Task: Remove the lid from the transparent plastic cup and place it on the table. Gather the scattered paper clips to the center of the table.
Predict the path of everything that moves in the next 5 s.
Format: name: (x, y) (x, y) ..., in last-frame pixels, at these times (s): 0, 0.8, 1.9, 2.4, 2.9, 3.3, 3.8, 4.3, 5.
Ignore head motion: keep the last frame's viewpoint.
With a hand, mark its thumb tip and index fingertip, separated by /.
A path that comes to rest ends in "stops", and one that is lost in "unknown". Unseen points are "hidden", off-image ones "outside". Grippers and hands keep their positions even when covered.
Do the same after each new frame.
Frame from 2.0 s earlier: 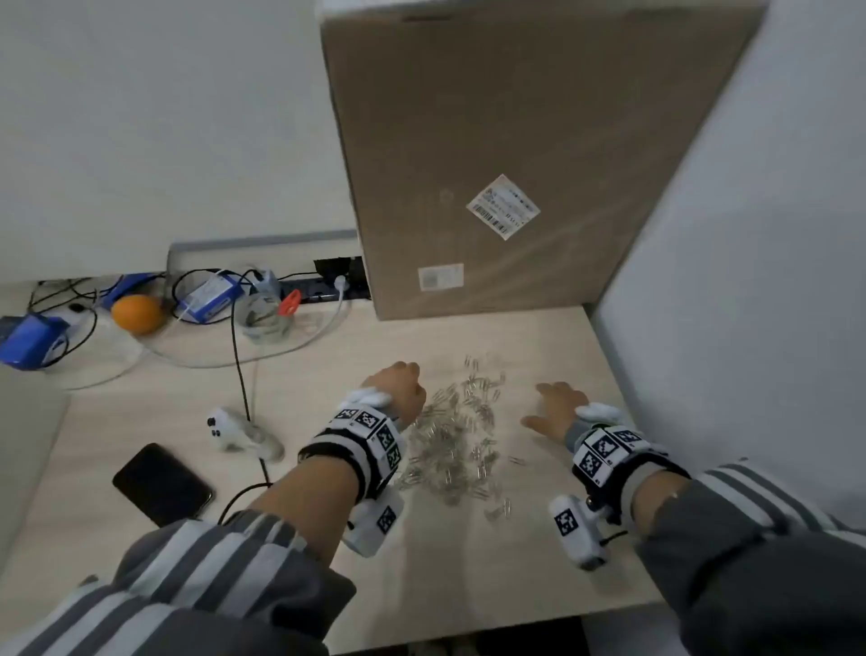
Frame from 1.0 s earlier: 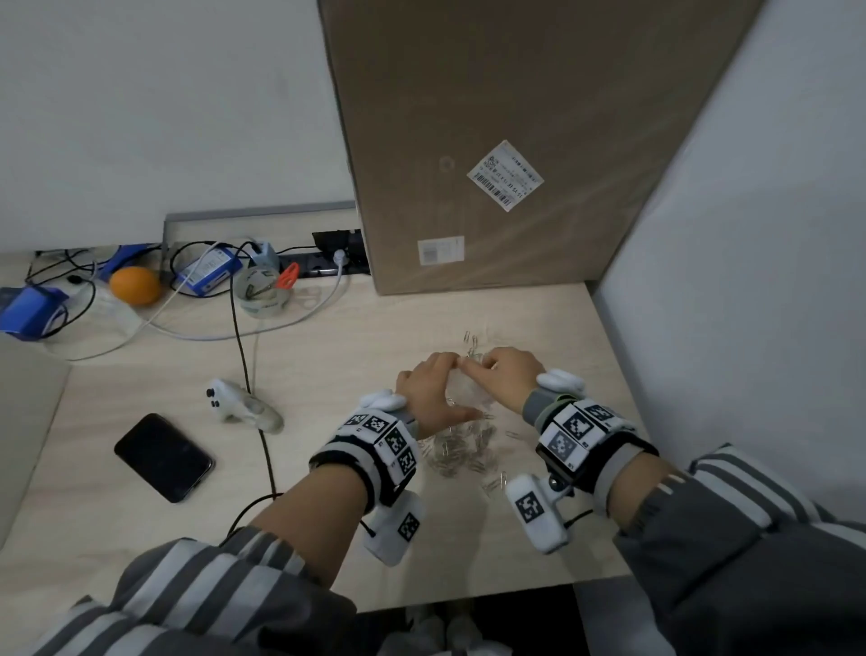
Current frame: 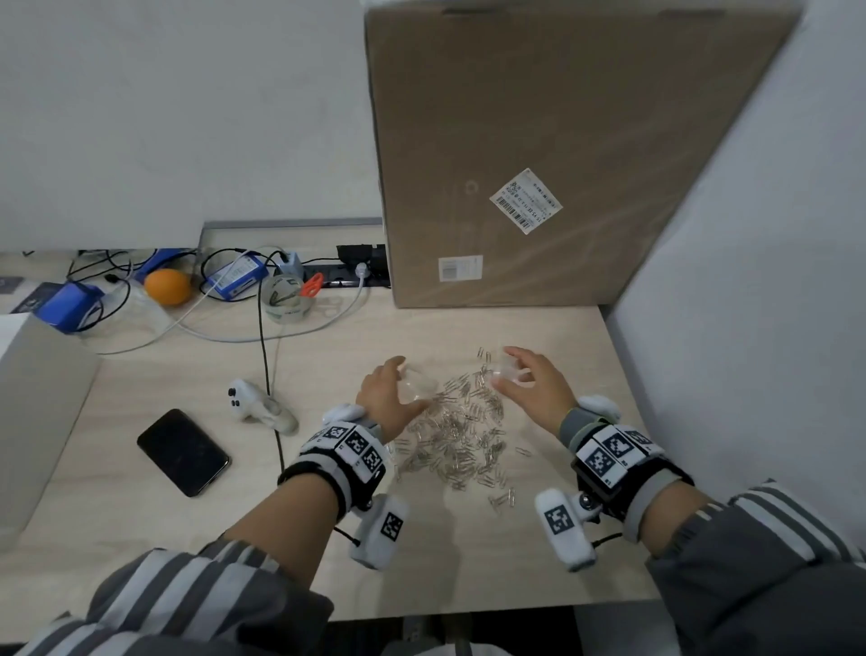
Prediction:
transparent plastic cup: (414, 383) (357, 399) stops
transparent round lid: (506, 364) (553, 409) (560, 401) stops
pile of metal paper clips: (460, 430) (460, 430) (460, 430) (462, 451) (457, 459) (459, 440) (463, 451) (461, 433) (463, 442)
left hand: (428, 400)/(402, 360) (369, 411)/(335, 388) (406, 425)/(397, 404) (437, 479)/(424, 461) (433, 446)/(423, 423) (432, 422)/(430, 422) (455, 423)/(445, 406) (448, 387)/(436, 371) (466, 393)/(469, 383)
right hand: (491, 378)/(502, 348) (549, 421)/(562, 392) (561, 416)/(564, 400) (493, 473)/(507, 446) (477, 452)/(478, 427) (486, 433)/(494, 407) (506, 428)/(500, 406) (514, 391)/(519, 368) (475, 394)/(468, 380)

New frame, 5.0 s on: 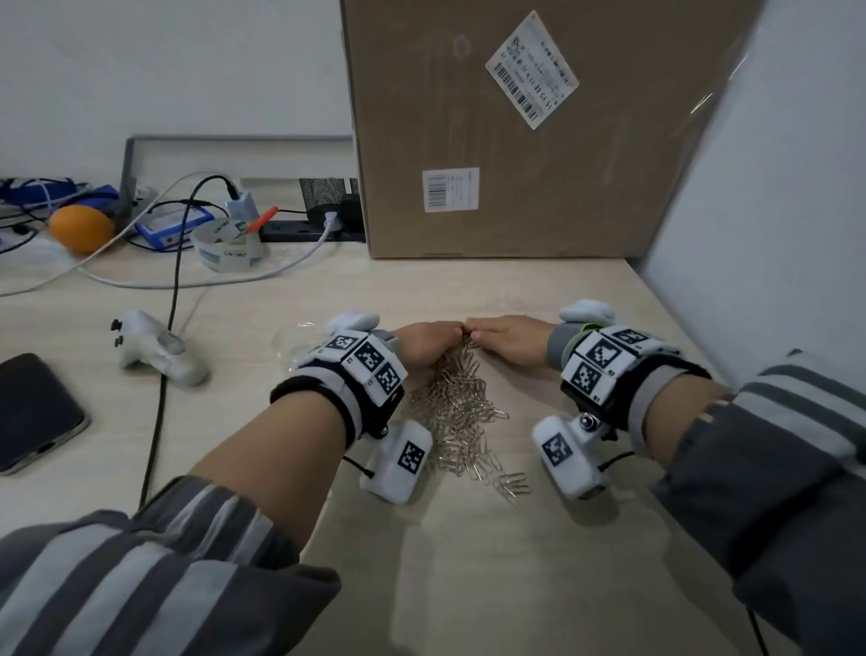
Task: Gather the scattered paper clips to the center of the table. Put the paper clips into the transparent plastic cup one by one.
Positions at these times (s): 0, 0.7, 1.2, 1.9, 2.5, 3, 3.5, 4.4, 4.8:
transparent plastic cup: (298, 344) (298, 344) (298, 344) (298, 344) (304, 342) (307, 343) (312, 342) (415, 343) (413, 344)
pile of metal paper clips: (456, 406) (456, 419) (453, 421) (472, 449) (441, 451) (441, 451) (439, 446) (435, 437) (442, 431)
left hand: (459, 331)/(463, 329) (418, 349)/(417, 352) (427, 362)/(428, 357) (441, 459)/(447, 483) (327, 363)/(268, 321) (316, 352)/(274, 329) (320, 349)/(280, 329) (430, 345)/(409, 323) (426, 344)/(404, 325)
right hand: (471, 334)/(462, 326) (503, 330)/(512, 311) (477, 374)/(470, 355) (489, 472)/(492, 509) (495, 392)/(514, 363) (404, 401)/(404, 382) (349, 462)/(332, 430) (435, 424)/(439, 385) (453, 389)/(444, 381)

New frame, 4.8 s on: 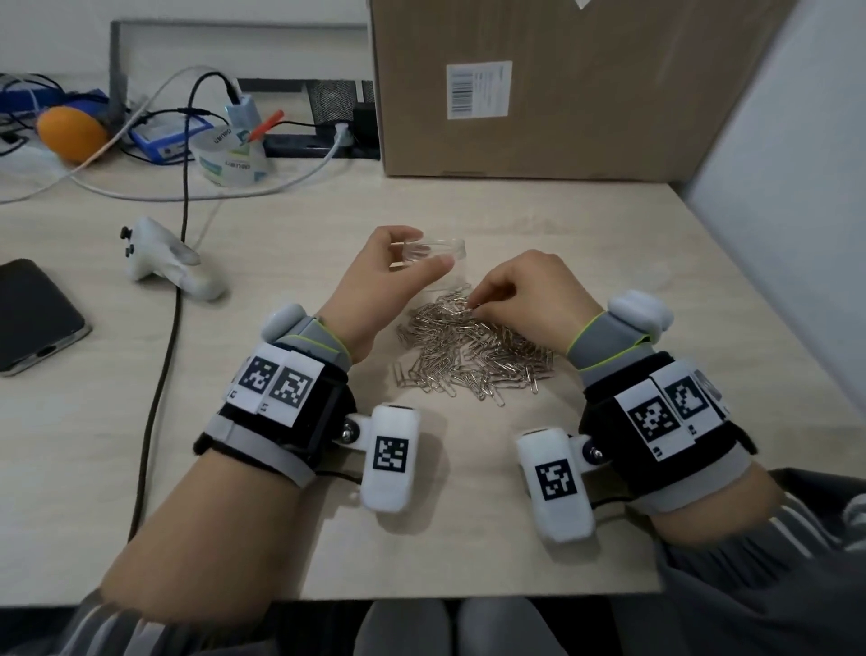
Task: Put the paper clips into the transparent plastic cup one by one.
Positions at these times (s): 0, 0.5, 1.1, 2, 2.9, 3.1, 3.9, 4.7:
transparent plastic cup: (433, 261) (444, 269) (458, 269) (426, 262) (422, 254) (412, 249) (418, 259) (457, 276)
left hand: (449, 256)/(424, 236) (458, 276)/(438, 239) (476, 286)/(449, 231) (447, 258)/(411, 226) (445, 255)/(405, 211) (436, 250)/(395, 211) (443, 257)/(408, 224) (482, 295)/(450, 234)
right hand: (476, 309)/(467, 301) (507, 229)/(509, 216) (476, 237)/(470, 229) (470, 305)/(462, 289) (471, 256)/(469, 248) (436, 337)/(441, 285) (470, 310)/(457, 302) (472, 240)/(465, 236)

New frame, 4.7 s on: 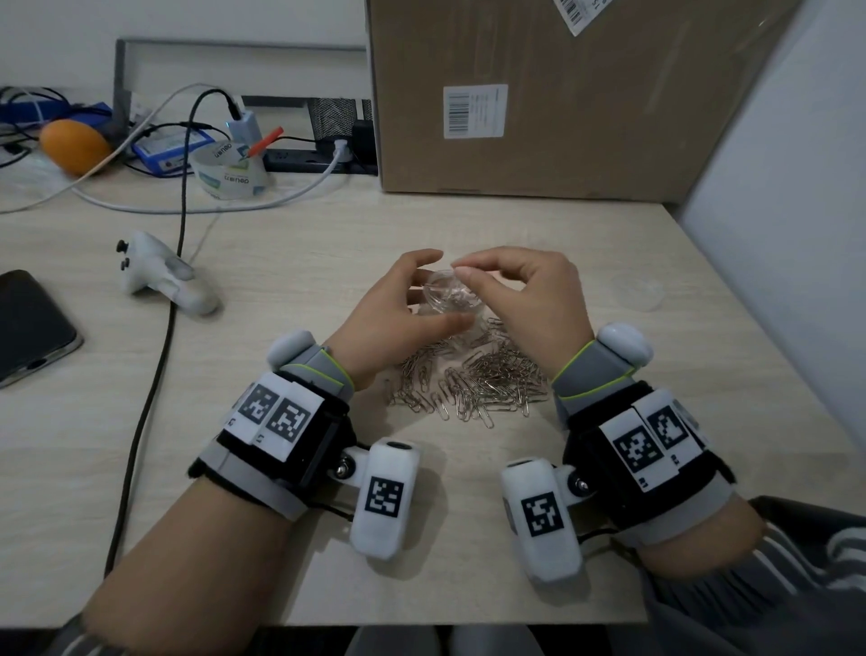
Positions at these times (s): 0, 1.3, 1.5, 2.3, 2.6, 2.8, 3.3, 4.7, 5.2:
transparent plastic cup: (449, 295) (404, 268) (404, 270) (411, 278) (423, 286) (450, 298) (432, 280) (402, 266) (444, 294)
left hand: (473, 315)/(443, 253) (428, 270)/(393, 238) (428, 269)/(393, 238) (434, 276)/(403, 245) (445, 289)/(419, 254) (472, 313)/(453, 269) (456, 291)/(428, 248) (427, 264)/(389, 234) (464, 306)/(442, 259)
right hand: (463, 261)/(457, 257) (440, 343)/(440, 335) (447, 342)/(482, 311) (485, 324)/(476, 315) (491, 264)/(492, 257) (477, 246)/(486, 235) (473, 251)/(472, 250) (469, 326)/(451, 325) (490, 247)/(486, 240)

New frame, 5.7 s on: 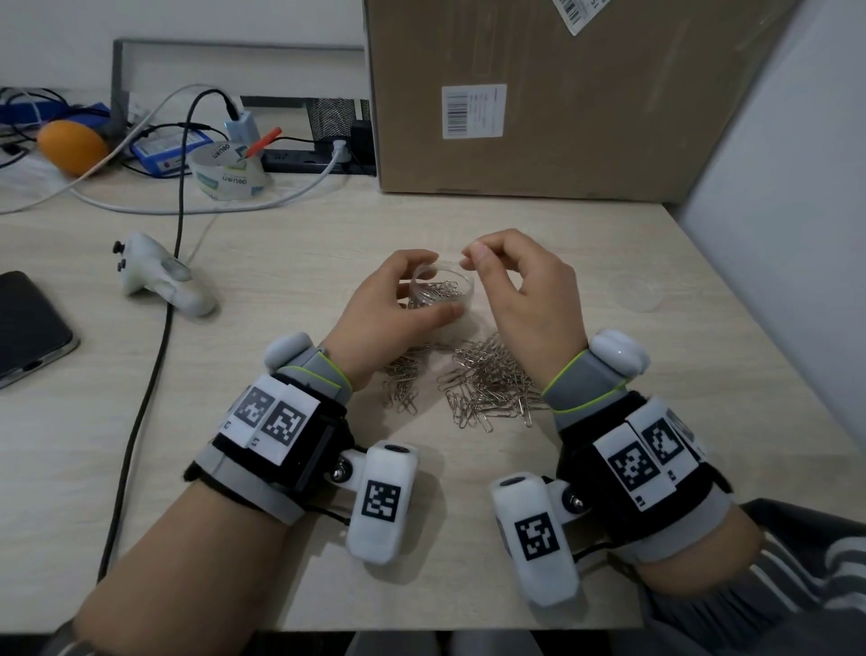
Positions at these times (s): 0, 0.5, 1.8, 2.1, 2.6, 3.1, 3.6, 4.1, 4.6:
transparent plastic cup: (440, 287) (439, 289) (479, 329) (434, 299) (439, 300) (442, 306) (468, 318) (429, 288) (428, 293)
left hand: (462, 302)/(438, 254) (463, 300)/(436, 255) (498, 350)/(481, 290) (463, 309)/(430, 263) (467, 308)/(435, 265) (471, 317)/(441, 272) (490, 337)/(471, 282) (456, 297)/(416, 261) (461, 302)/(418, 266)
right hand: (476, 245)/(469, 255) (494, 356)/(510, 325) (475, 290)/(472, 275) (470, 327)/(484, 310) (472, 370)/(466, 354) (500, 293)/(496, 283) (480, 276)/(472, 245) (455, 384)/(452, 340) (475, 331)/(477, 326)

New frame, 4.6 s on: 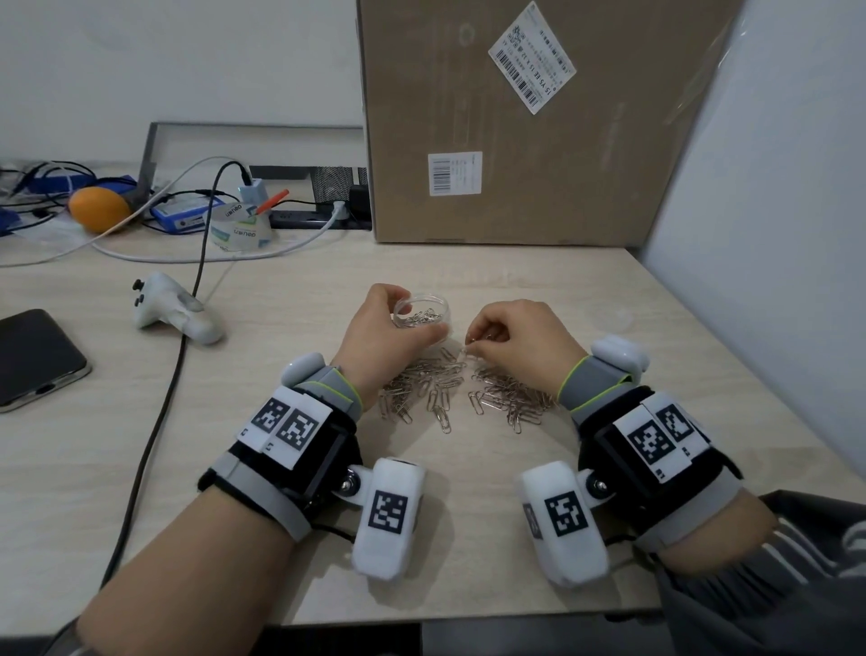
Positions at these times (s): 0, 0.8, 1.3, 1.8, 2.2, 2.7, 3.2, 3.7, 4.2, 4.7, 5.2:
transparent plastic cup: (421, 315) (410, 307) (411, 306) (413, 307) (440, 325) (462, 337) (413, 310) stops
pile of metal paper clips: (467, 387) (467, 387) (467, 387) (467, 387) (467, 387) (467, 387) (467, 387) (485, 389) (476, 390) (460, 385) (455, 375)
left hand: (451, 320)/(411, 293) (440, 312)/(400, 282) (436, 310)/(398, 283) (443, 313)/(404, 284) (464, 333)/(435, 298) (488, 353)/(464, 307) (438, 314)/(405, 283) stops
right hand: (464, 348)/(466, 344) (451, 322)/(453, 311) (434, 389)/(425, 371) (457, 356)/(451, 354) (481, 280)/(482, 277) (457, 294)/(448, 292) (545, 265)/(522, 301) (513, 282)/(476, 326) (505, 326)/(519, 377) (480, 360)/(505, 425) (539, 304)/(539, 321)

